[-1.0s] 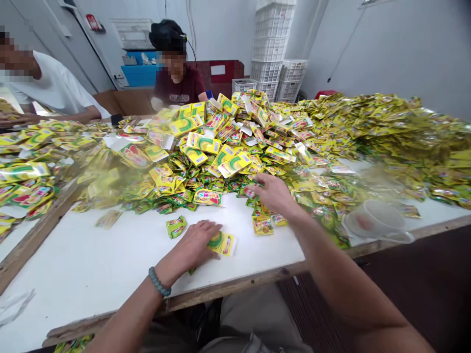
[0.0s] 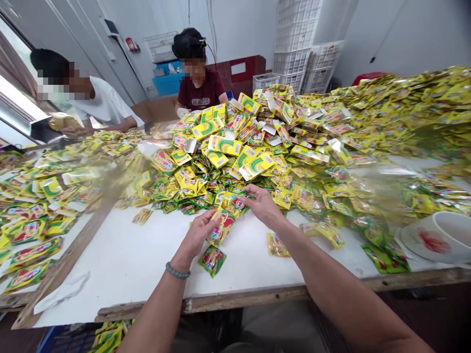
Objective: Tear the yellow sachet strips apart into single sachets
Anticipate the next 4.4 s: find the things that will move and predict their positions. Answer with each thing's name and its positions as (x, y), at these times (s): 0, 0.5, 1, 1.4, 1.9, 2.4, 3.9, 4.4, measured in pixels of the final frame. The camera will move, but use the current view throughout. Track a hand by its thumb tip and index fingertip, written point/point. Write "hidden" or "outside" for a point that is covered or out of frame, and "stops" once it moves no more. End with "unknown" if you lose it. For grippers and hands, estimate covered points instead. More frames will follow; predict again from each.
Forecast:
yellow printed packet: (222, 225) (219, 229) (215, 232) (221, 232) (214, 230) (210, 228) (200, 234) (203, 230)
small green sachet: (236, 204) (235, 207) (236, 212) (232, 214) hidden hidden hidden hidden
left hand: (223, 217)/(226, 211) (222, 218)/(223, 208) (222, 219)/(222, 210) (226, 220)/(225, 209) (224, 219)/(222, 207) (221, 216)/(212, 203) (214, 217)/(207, 209) (215, 217)/(213, 208)
right hand: (237, 197)/(240, 197) (234, 200)/(239, 198) (232, 205)/(236, 205) (230, 206)/(231, 206) (227, 209)/(225, 213) (222, 213)/(220, 204) (216, 217)/(210, 214) (220, 214)/(212, 213)

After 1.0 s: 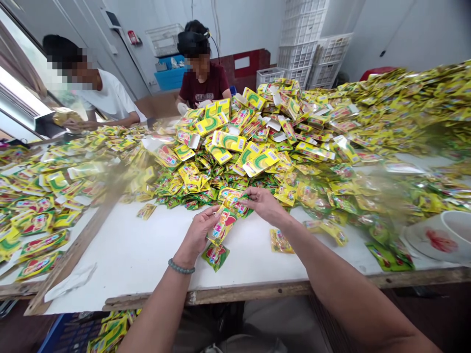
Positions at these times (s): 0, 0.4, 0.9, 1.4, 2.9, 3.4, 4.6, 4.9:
yellow printed packet: (222, 226) (228, 226) (221, 224) (217, 221) (208, 227) (210, 224) hidden hidden
yellow printed packet: (230, 195) (230, 195) (230, 195) (230, 195) (230, 195) (230, 195) (212, 222) (222, 233)
left hand: (225, 214)/(225, 206) (229, 216)/(228, 205) (227, 215)/(225, 203) (224, 212)/(216, 199) (218, 213)/(211, 204) (218, 212)/(216, 204) (140, 270)/(135, 253) (222, 241)/(220, 219)
right hand: (235, 201)/(239, 201) (233, 202)/(234, 202) (230, 205)/(229, 209) (225, 209)/(223, 200) (219, 212)/(214, 209) (224, 210)/(215, 208) (218, 234)/(213, 210) (256, 200)/(259, 184)

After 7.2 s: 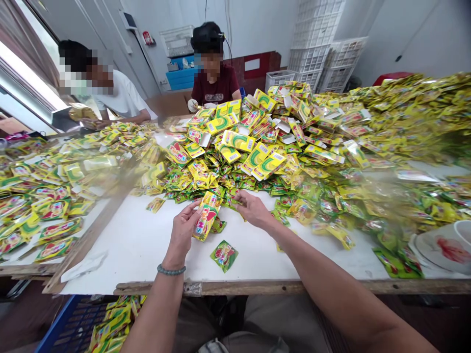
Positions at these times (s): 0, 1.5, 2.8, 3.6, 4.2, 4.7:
yellow printed packet: (205, 222) (215, 225) (219, 229) (219, 234) (220, 237) (223, 236)
small yellow sachet: (212, 201) (223, 205) hidden hidden hidden hidden
small green sachet: (235, 203) (243, 213) (231, 208) (231, 214) (231, 219) hidden
left hand: (205, 209)/(201, 201) (216, 213)/(215, 206) (225, 221)/(223, 209) (227, 225)/(225, 212) (230, 226)/(231, 215) (233, 224)/(232, 215)
right hand: (233, 205)/(233, 203) (240, 211)/(239, 213) (231, 213)/(228, 202) (234, 217)/(236, 208) (238, 221)/(229, 209) (229, 219)/(223, 205)

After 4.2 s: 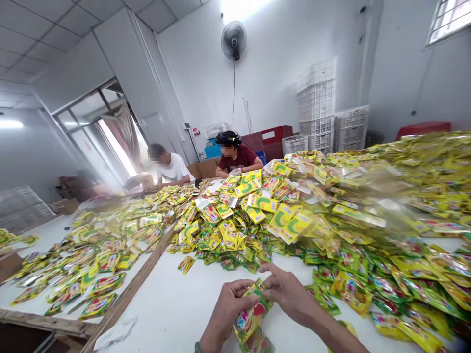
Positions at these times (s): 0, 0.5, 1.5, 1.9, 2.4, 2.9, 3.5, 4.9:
yellow printed packet: (250, 316) (253, 314) (248, 299) (248, 307) (249, 305) (244, 300) outside hidden
small green sachet: hidden hidden hidden hidden hidden hidden (243, 294) (257, 293)
small yellow sachet: hidden hidden hidden hidden hidden (281, 279) (274, 280) (260, 290)
left hand: (260, 300)/(261, 286) (263, 298)/(262, 286) (251, 278)/(248, 272) (250, 281)/(241, 273) (250, 283)/(244, 272) (243, 276)/(238, 268) outside (264, 290)/(258, 289)
right hand: (269, 295)/(258, 277) (258, 290)/(252, 272) (254, 277)/(252, 272) (251, 279)/(255, 291) (254, 281)/(252, 284) (248, 287)/(242, 271) (274, 287)/(280, 279) (256, 279)/(258, 285)

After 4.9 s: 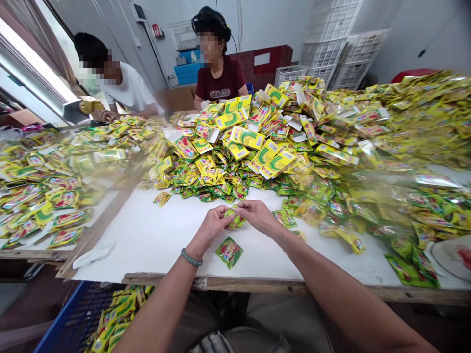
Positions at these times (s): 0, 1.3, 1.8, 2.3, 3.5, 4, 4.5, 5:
yellow printed packet: (277, 164) (277, 164) (277, 164) (276, 159) (233, 218) (234, 219) (230, 218) (224, 207)
small green sachet: (233, 218) (233, 211) (234, 207) (269, 179) (247, 204) hidden hidden hidden
small yellow sachet: (238, 216) (241, 213) (243, 210) (275, 176) (255, 199) hidden hidden hidden
left hand: (241, 216)/(235, 215) (234, 212)/(229, 208) (240, 213)/(232, 205) (234, 204)/(230, 202) (234, 208)/(230, 208) (239, 210)/(236, 205) (235, 209)/(232, 205) (228, 201)/(217, 190)
right hand: (234, 208)/(235, 212) (241, 208)/(244, 207) unknown

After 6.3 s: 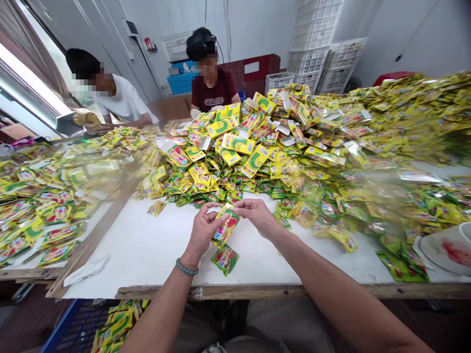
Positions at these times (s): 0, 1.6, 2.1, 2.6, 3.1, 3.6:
yellow printed packet: (255, 161) (242, 174) (228, 213) (228, 217) (231, 226) (239, 234)
small green sachet: hidden hidden hidden (259, 204) (261, 208) (255, 221)
left hand: (228, 215)/(219, 206) (181, 229)/(184, 227) (230, 209)/(225, 204) (232, 212)/(227, 208) (237, 217)/(232, 214) (246, 224)/(245, 218)
right hand: (229, 210)/(229, 210) (247, 172)/(250, 159) (261, 218)/(257, 205) (261, 204)/(256, 204) (260, 202)/(256, 199) (252, 215)/(252, 208)

